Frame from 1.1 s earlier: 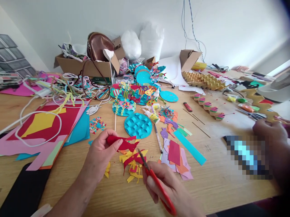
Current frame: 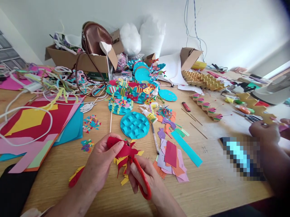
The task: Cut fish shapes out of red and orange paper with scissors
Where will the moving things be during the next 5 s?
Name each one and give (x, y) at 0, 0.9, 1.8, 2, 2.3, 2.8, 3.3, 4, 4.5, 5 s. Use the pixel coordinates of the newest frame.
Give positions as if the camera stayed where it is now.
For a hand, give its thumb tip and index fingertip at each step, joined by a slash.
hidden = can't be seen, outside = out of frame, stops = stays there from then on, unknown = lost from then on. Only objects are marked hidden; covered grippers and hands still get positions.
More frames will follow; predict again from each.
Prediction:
red-handled scissors: (138, 169) (139, 170) (138, 169) (139, 169) (146, 147) (144, 142) (134, 174) stops
red paper fish cutout: (121, 149) (125, 151) (122, 152) (120, 151) (123, 156) (123, 150) (115, 142) (118, 141) (119, 142) (119, 144)
left hand: (124, 141)/(121, 142) (127, 142)/(126, 145) (124, 142)/(122, 145) (122, 144)/(123, 143) (128, 156)/(127, 149) (129, 148)/(131, 145) (120, 140)/(120, 141) (122, 140)/(124, 141) stops
right hand: (130, 161)/(130, 177) (132, 160)/(132, 177) (129, 163)/(134, 179) (131, 161)/(136, 177) (130, 158)/(137, 152) (128, 148)/(134, 148) (125, 168)/(131, 183) (123, 166)/(131, 180) (123, 165)/(130, 182) (125, 166)/(132, 182)

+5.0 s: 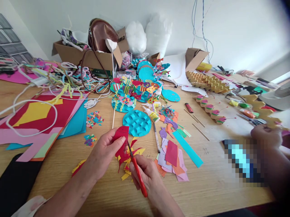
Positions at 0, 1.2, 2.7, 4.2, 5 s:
red paper fish cutout: (122, 140) (123, 144) (125, 145) (129, 148) (129, 150)
left hand: (125, 137)/(127, 139) (129, 140)/(132, 138) (130, 140)/(133, 139) (134, 142)/(134, 143) (134, 142)/(133, 145)
right hand: (127, 161)/(134, 177) (128, 162)/(137, 176) (130, 163)/(138, 175) (132, 158)/(135, 172) (131, 158)/(136, 173)

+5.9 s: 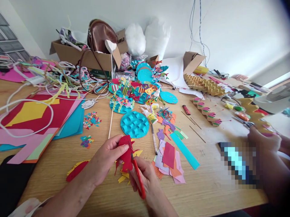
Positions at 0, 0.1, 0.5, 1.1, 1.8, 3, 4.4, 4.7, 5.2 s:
red-handled scissors: (136, 169) (137, 169) (137, 169) (138, 171) (136, 170) (136, 173) (135, 174) (134, 177) (130, 181)
red paper fish cutout: (126, 153) (126, 152) (127, 153) (128, 157) (125, 158) (124, 161) (118, 168) (114, 171) (105, 177)
left hand: (131, 146)/(130, 148) (130, 145)/(130, 148) (128, 142)/(129, 148) (130, 144)/(130, 151) (130, 143)/(128, 152) (131, 146)/(128, 155) (129, 152)/(124, 160) (126, 153)/(122, 162) (121, 160)/(117, 170)
right hand: (129, 162)/(126, 176) (129, 162)/(126, 177) (130, 162)/(131, 177) (130, 162)/(131, 177) (128, 163)/(130, 178) (128, 165)/(134, 180) (127, 169)/(135, 182) (125, 171)/(134, 183) (124, 179)/(134, 188)

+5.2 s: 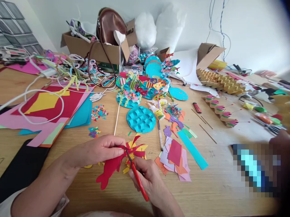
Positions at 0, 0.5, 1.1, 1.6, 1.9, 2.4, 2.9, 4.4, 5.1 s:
red-handled scissors: (135, 172) (134, 175) (135, 175) (134, 176) (133, 177) (139, 171) (142, 162) (160, 159) (165, 161)
red paper fish cutout: (111, 166) (108, 170) (112, 172) (108, 172) (104, 173) (113, 158) (118, 170) (89, 162) (90, 161)
left hand: (127, 152)/(123, 161) (124, 155)/(122, 163) (127, 157)/(129, 163) (123, 158)/(124, 166) (121, 158)/(115, 166) (121, 143)/(117, 145) (124, 149)/(120, 150) (88, 154)/(92, 149) (118, 144)/(124, 144)
right hand: (128, 170)/(138, 179) (127, 172)/(136, 179) (128, 172)/(137, 179) (127, 172)/(137, 180) (127, 172)/(138, 181) (129, 164)/(134, 179) (126, 174)/(132, 165) (147, 157)/(153, 159) (151, 157)/(154, 160)

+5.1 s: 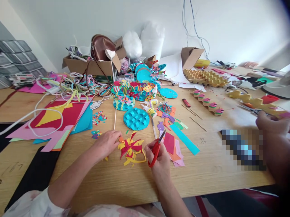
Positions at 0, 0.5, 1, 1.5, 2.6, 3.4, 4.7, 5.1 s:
red-handled scissors: (157, 148) (156, 147) (144, 144) (141, 143) (146, 144) (149, 140) (188, 148) (187, 150)
bunch of red and yellow paper scraps: (131, 148) (134, 150) (135, 149) (134, 150) (138, 148) (135, 152) (129, 144) (129, 144)
left hand: (117, 142)/(123, 141) (128, 145)/(132, 146) (131, 145)/(136, 146) (134, 148)/(138, 148) (136, 147)/(140, 148) (137, 141)/(136, 146) (160, 149)/(163, 140) (165, 149)/(166, 140)
right hand: (145, 147)/(148, 149) (147, 147)/(149, 149) (144, 150)/(143, 145) (142, 149)/(141, 145) (143, 148)/(144, 146) (139, 145)/(144, 142) (176, 147)/(180, 149) (177, 146)/(180, 149)

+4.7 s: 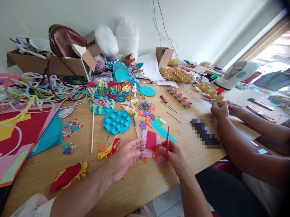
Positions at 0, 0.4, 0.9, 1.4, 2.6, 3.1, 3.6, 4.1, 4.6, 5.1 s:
red-handled scissors: (167, 143) (167, 145) (164, 146) (160, 146) (157, 147) (159, 145) (158, 145) (158, 146) (159, 147) (161, 146)
left hand: (142, 152)/(145, 141) (147, 149)/(148, 139) (148, 152)/(152, 140) (148, 152)/(151, 142) (148, 152)/(155, 144) (145, 149)/(156, 145) (149, 148)/(155, 144) (148, 145)/(155, 143) (145, 145)/(153, 139) (145, 149)/(154, 141)
right hand: (157, 145)/(161, 145) (157, 144)/(160, 145) (157, 147)/(158, 146) (155, 151)/(156, 147) (155, 152)/(155, 146) (157, 148)/(156, 147) stops

